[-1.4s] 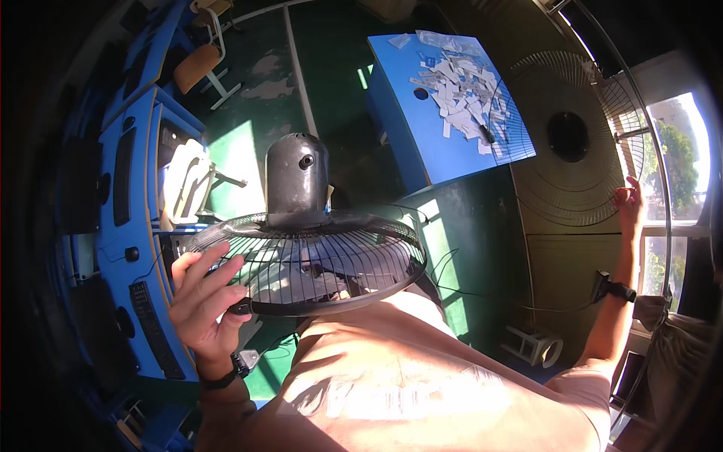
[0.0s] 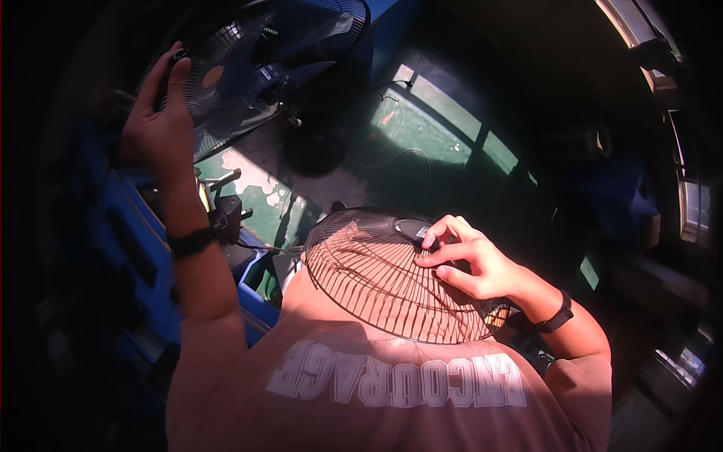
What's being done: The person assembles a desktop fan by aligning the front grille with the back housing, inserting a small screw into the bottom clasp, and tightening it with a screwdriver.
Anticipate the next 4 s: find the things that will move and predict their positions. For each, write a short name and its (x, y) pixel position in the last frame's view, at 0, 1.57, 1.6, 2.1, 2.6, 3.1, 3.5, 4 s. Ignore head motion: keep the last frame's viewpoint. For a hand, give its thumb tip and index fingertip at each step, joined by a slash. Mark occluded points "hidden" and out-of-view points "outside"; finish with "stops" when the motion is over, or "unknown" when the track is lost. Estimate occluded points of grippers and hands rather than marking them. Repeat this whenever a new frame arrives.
black pedestal fan: (254, 73) (257, 65) (258, 65) (251, 64) (253, 70) (234, 67) (216, 49) (209, 41)
round wire front grille: (409, 260) (415, 255) (414, 255) (464, 161) (473, 136) (359, 148) (300, 103) (276, 77)
left hand: (187, 62)/(177, 49) (199, 55)/(184, 43) (199, 55)/(184, 43) (201, 54)/(184, 41) (200, 55)/(185, 43) (203, 60)/(190, 46) (208, 59)/(195, 48) (215, 68)/(200, 57)
right hand: (442, 270)/(422, 264) (467, 242)/(452, 244) (470, 241)/(454, 245) (548, 157)/(541, 174) (540, 159)/(546, 166) (455, 134)/(485, 137) (372, 43)/(403, 53) (318, 31)/(353, 22)

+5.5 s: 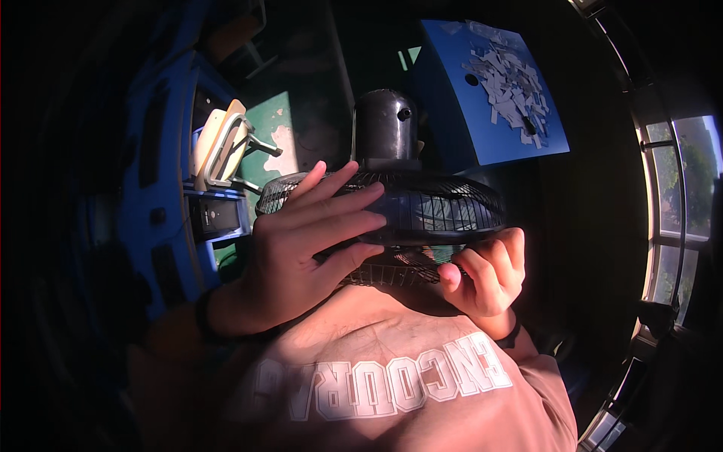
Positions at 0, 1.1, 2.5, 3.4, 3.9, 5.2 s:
black pedestal fan: (386, 175) (381, 160) (323, 143) (356, 156) (369, 151) (372, 150)
round wire front grille: (401, 260) (399, 248) (354, 216) (357, 212) (379, 207) (385, 215)
left hand: (366, 250)/(373, 220) (367, 255)/(377, 221) (361, 210)/(335, 140) (325, 207)/(328, 194) (335, 183)/(360, 178) (358, 176)/(374, 175)
right hand: (431, 260)/(459, 249) (433, 248)/(447, 216) (385, 222)/(341, 207) (392, 201)/(346, 196) (382, 206)/(357, 199) (379, 216)/(388, 185)

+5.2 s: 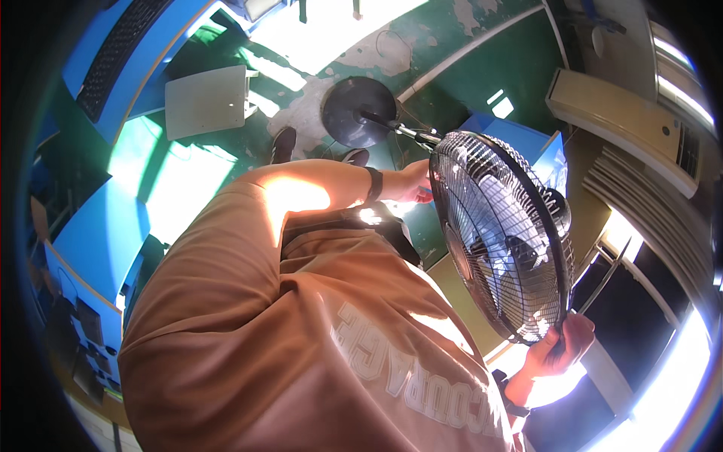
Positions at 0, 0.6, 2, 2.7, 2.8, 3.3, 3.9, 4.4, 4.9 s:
black pedestal fan: (525, 224) (524, 231) (521, 234) (521, 240) (520, 243) (550, 297) (554, 310) (558, 312) (552, 304)
round wire front grille: (469, 251) (470, 246) (469, 257) (469, 261) (469, 263) (499, 333) (506, 339) (507, 343) (506, 333)
left hand: (441, 161)/(448, 175) (437, 155)/(456, 171) (433, 164)/(467, 170) (436, 164)/(468, 164) (440, 181)/(452, 178) (521, 328)/(558, 334) (526, 315)/(545, 333) (525, 318)/(544, 331) (527, 319)/(540, 322)
right hand: (553, 331)/(566, 322) (547, 318)/(560, 322) (546, 311)/(556, 320) (546, 321)/(553, 329) (543, 323)/(549, 333) (542, 337)/(548, 336) (550, 350)/(578, 355) (548, 340)/(572, 347) (562, 339)/(584, 344)

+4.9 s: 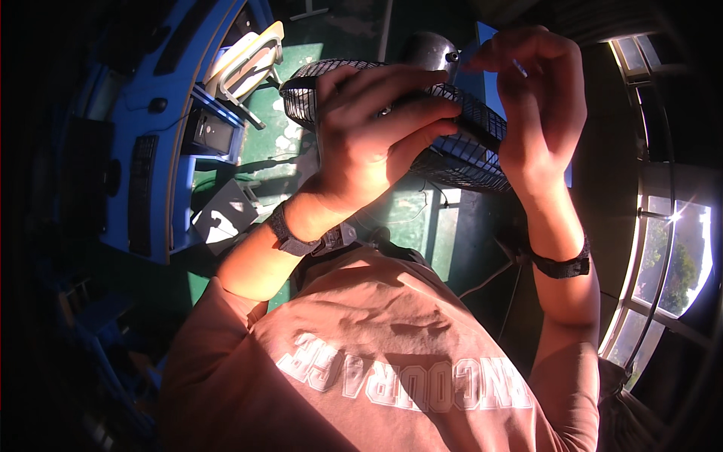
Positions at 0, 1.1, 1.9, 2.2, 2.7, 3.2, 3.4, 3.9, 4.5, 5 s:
black pedestal fan: (420, 79) (466, 125) (462, 122) (468, 128) (446, 113) (428, 103) (425, 104) (421, 104) (416, 99) (400, 100)
round wire front grille: (429, 160) (448, 172) (444, 169) (450, 170) (423, 156) (404, 136) (402, 133) (399, 138) (399, 153) (388, 153)
left hand: (439, 124)/(444, 108) (410, 115)/(395, 90) (414, 113)/(389, 76) (412, 104)/(387, 67) (395, 101)/(368, 53) (282, 38)/(267, 6) (272, 30)/outside (288, 44)/(264, 0) (379, 102)/(364, 60) (418, 114)/(413, 84)
right hand: (505, 92)/(507, 47) (503, 174)/(511, 161) (487, 161)/(494, 153) (481, 162)/(499, 154) (463, 164)/(463, 146) (440, 153)/(450, 145) (441, 149)/(450, 143) (436, 145)/(440, 137) (427, 141)/(427, 130) (432, 157)/(422, 148)

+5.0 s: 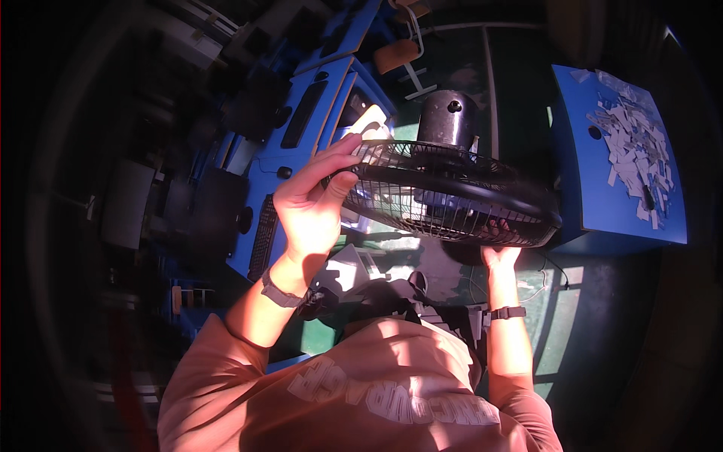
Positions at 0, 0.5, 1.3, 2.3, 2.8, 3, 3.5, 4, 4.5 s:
black pedestal fan: (441, 167) (444, 166) (448, 166) (409, 208) (449, 154) (413, 147) (387, 142) (378, 139) (385, 142)
round wire front grille: (435, 220) (442, 219) (445, 221) (403, 264) (451, 215) (411, 208) (389, 199) (381, 194) (389, 197)
green-handled screwdriver: (648, 198) (648, 198) (648, 198) (647, 188) (632, 140) (577, 117) (344, 140) (377, 142) (350, 146)
left hand: (357, 175)/(354, 152) (367, 173)/(363, 155) (352, 177)/(352, 168) (268, 236)/(280, 213) (362, 199)/(351, 195) (385, 200)/(371, 176) (383, 181)/(371, 155) (382, 179)/(370, 161) (390, 186)/(375, 164)
right hand: (519, 228)/(509, 218) (554, 220)/(538, 201) (614, 250)/(608, 252) (643, 202)/(647, 200) (643, 160)/(636, 151) (642, 178)/(620, 149) (518, 245)/(497, 188) (541, 234)/(515, 186) (519, 247)/(493, 184)

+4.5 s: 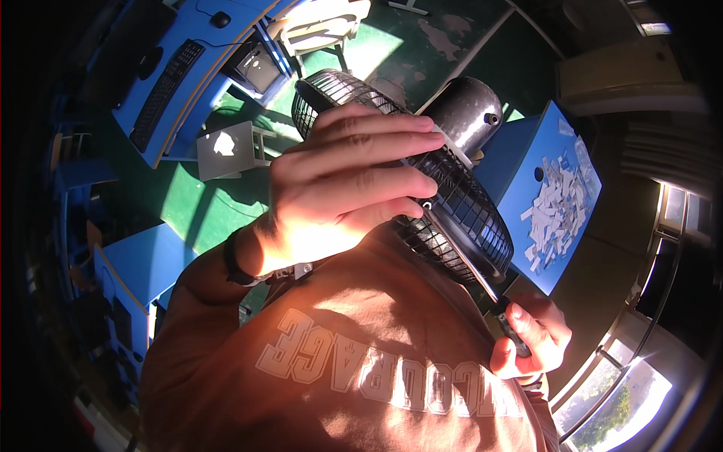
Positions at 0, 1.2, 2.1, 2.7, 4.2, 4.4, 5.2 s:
black pedestal fan: (443, 158) (458, 175) (440, 149) (430, 151) (435, 151) (454, 165) (449, 183)
round wire front grille: (412, 233) (434, 235) (412, 244) (409, 247) (414, 236) (424, 238) (428, 241)
green-handled screwdriver: (505, 316) (518, 223) hidden hidden (524, 230) (524, 230) (549, 227)
left hand: (410, 206)/(419, 184) (374, 208)/(325, 184) (409, 212)/(412, 193) (418, 210)/(418, 189) (425, 219)/(426, 181) (413, 209)/(419, 179) (363, 215)/(332, 176)
right hand: (492, 341)/(512, 305) (512, 221)/(516, 224) (443, 229)/(434, 215) (447, 215)/(441, 212) (608, 165)/(603, 152) (574, 204)/(571, 200) (527, 222)/(527, 229)

